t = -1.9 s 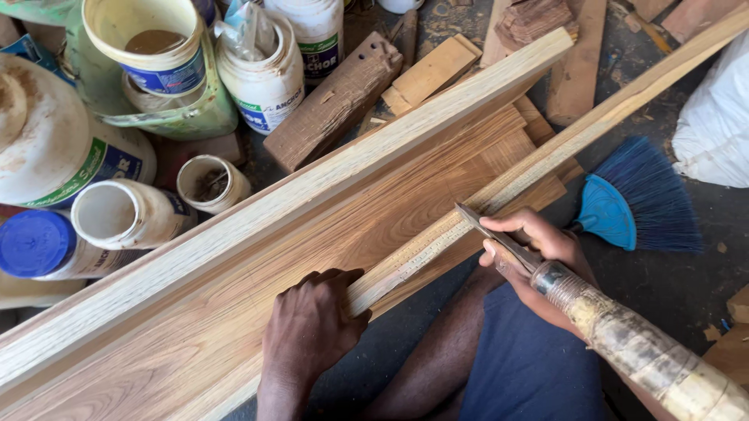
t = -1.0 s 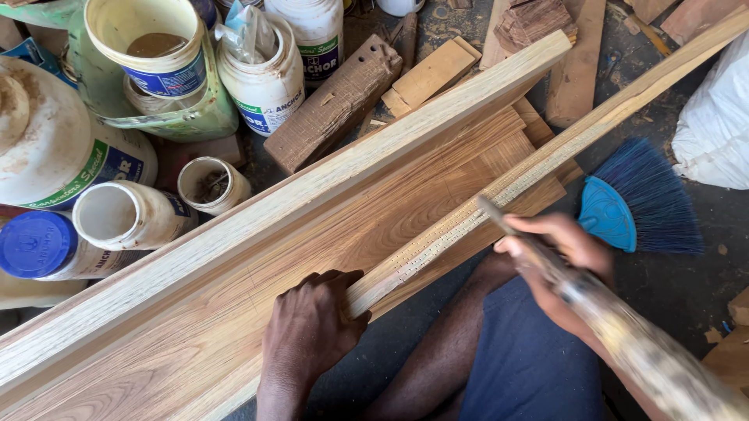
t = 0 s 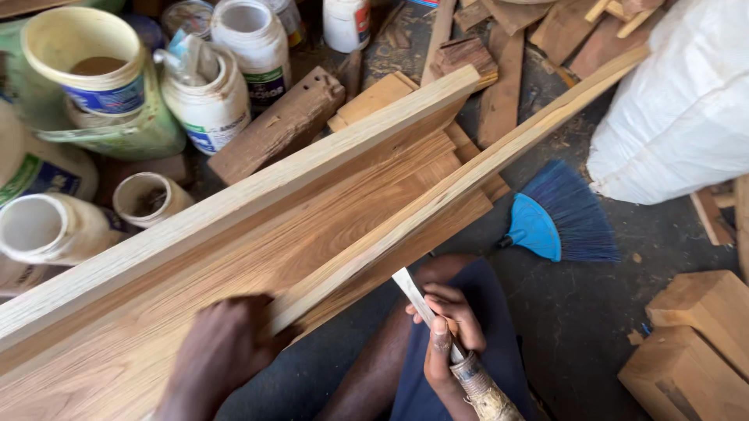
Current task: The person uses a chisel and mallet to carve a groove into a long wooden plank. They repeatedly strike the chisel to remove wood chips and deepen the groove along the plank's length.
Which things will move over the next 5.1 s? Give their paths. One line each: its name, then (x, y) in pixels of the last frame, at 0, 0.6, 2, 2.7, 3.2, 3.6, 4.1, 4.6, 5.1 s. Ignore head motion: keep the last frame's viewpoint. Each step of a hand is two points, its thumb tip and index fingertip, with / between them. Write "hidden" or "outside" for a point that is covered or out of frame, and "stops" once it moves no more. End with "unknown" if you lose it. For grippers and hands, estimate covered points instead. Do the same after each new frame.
wooden-handled chisel: (465, 366) (441, 360) (370, 369) (409, 358) (423, 343) (450, 341) (427, 362) (434, 359) (439, 357)
long wooden plank with chisel marks on its edge: (392, 240) (353, 263) (311, 301) (296, 304) stops
left hand: (292, 333)/(267, 313) (322, 305)/(304, 298) (276, 357)/(259, 342) (269, 354)/(258, 339) (271, 356)/(260, 339) (265, 354)/(260, 338) (269, 357)/(261, 341) (269, 356)/(262, 339) (270, 356)/(262, 334)
right hand: (438, 322)/(430, 304) (409, 318)/(412, 299) (333, 340)/(338, 325) (387, 326)/(382, 306) (379, 310)/(377, 293) (422, 326)/(416, 312) (404, 312)/(387, 314) (390, 312)/(380, 300) (392, 310)/(379, 295)

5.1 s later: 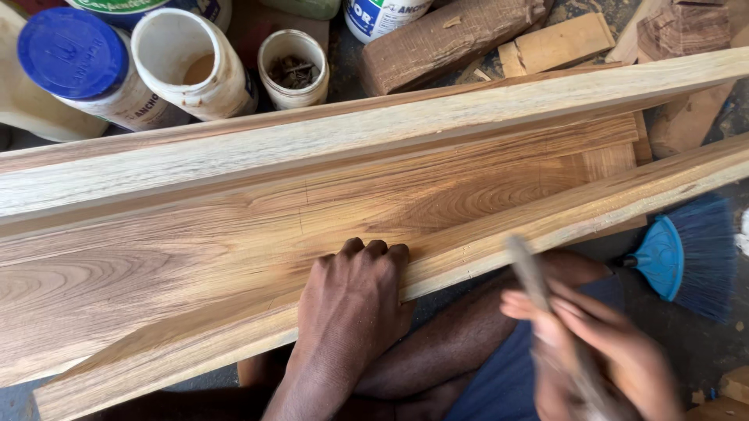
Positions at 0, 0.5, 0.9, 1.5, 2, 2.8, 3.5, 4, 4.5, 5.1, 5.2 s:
wooden-handled chisel: (588, 374) (547, 383) (561, 386) (592, 398) (552, 382) (562, 376) (563, 367) (581, 366) (618, 395) (584, 398) (604, 400)
left hand: (397, 295)/(392, 266) (400, 294)/(394, 257) (402, 296)/(396, 251) (400, 293)/(397, 249) (401, 297)/(396, 249) (401, 299)/(396, 251) (400, 298)/(396, 248) stops
right hand: (543, 301)/(513, 272) (534, 324)/(509, 294) (534, 326)/(523, 302) (541, 311)/(522, 287) (523, 321)/(496, 294) (508, 314)/(517, 288) (514, 301)/(510, 277) (548, 295)/(527, 275) (551, 320)/(546, 287) (553, 303)/(514, 297) (560, 326)/(533, 301)

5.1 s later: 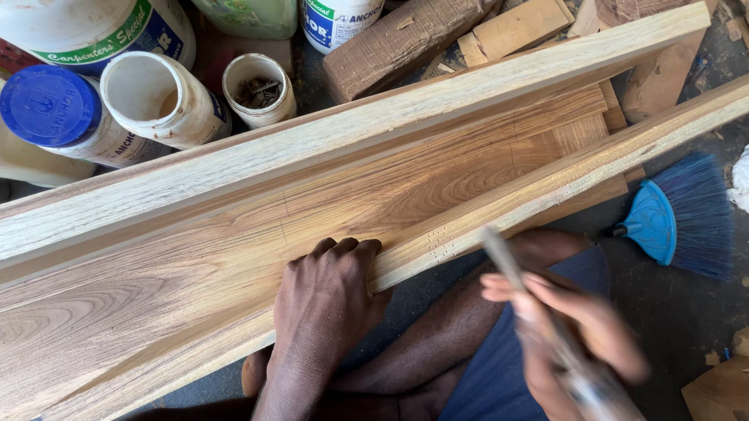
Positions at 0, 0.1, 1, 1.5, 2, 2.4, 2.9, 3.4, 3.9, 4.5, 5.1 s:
wooden-handled chisel: (579, 372) (593, 371) (544, 351) (556, 342) (589, 370) (581, 371) (551, 362) (554, 365) (573, 379) (552, 345) (603, 380)
right hand: (536, 282)/(501, 282) (542, 303)/(516, 282) (487, 287)/(484, 269) (505, 260)/(498, 243) (534, 290)/(530, 269) (526, 275)/(510, 256) (515, 289)/(495, 274) (496, 303)/(496, 284) (512, 299)/(525, 280) (498, 284)/(494, 264) (534, 281)/(514, 268)

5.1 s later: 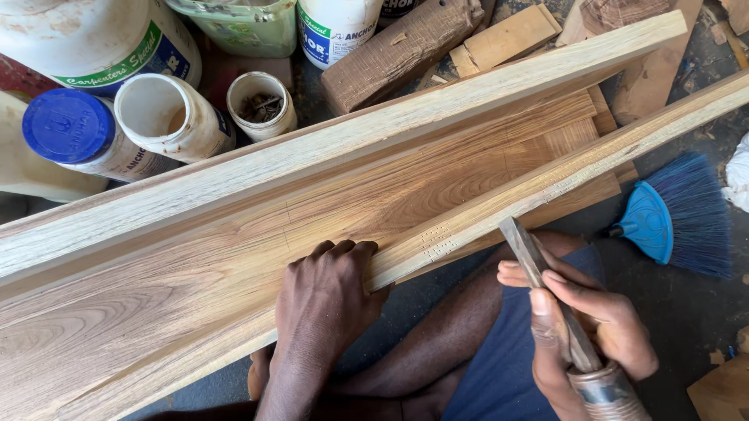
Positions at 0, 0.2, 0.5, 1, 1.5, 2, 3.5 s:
wooden-handled chisel: (590, 367) (558, 346) (553, 344) (556, 333) (575, 352) (555, 331) (574, 361)
right hand: (520, 275)/(501, 264) (502, 287)/(501, 270) (504, 272)/(497, 252) (491, 280)/(498, 252) (513, 257)/(505, 238) (508, 250)/(495, 233) (515, 290)/(511, 271)

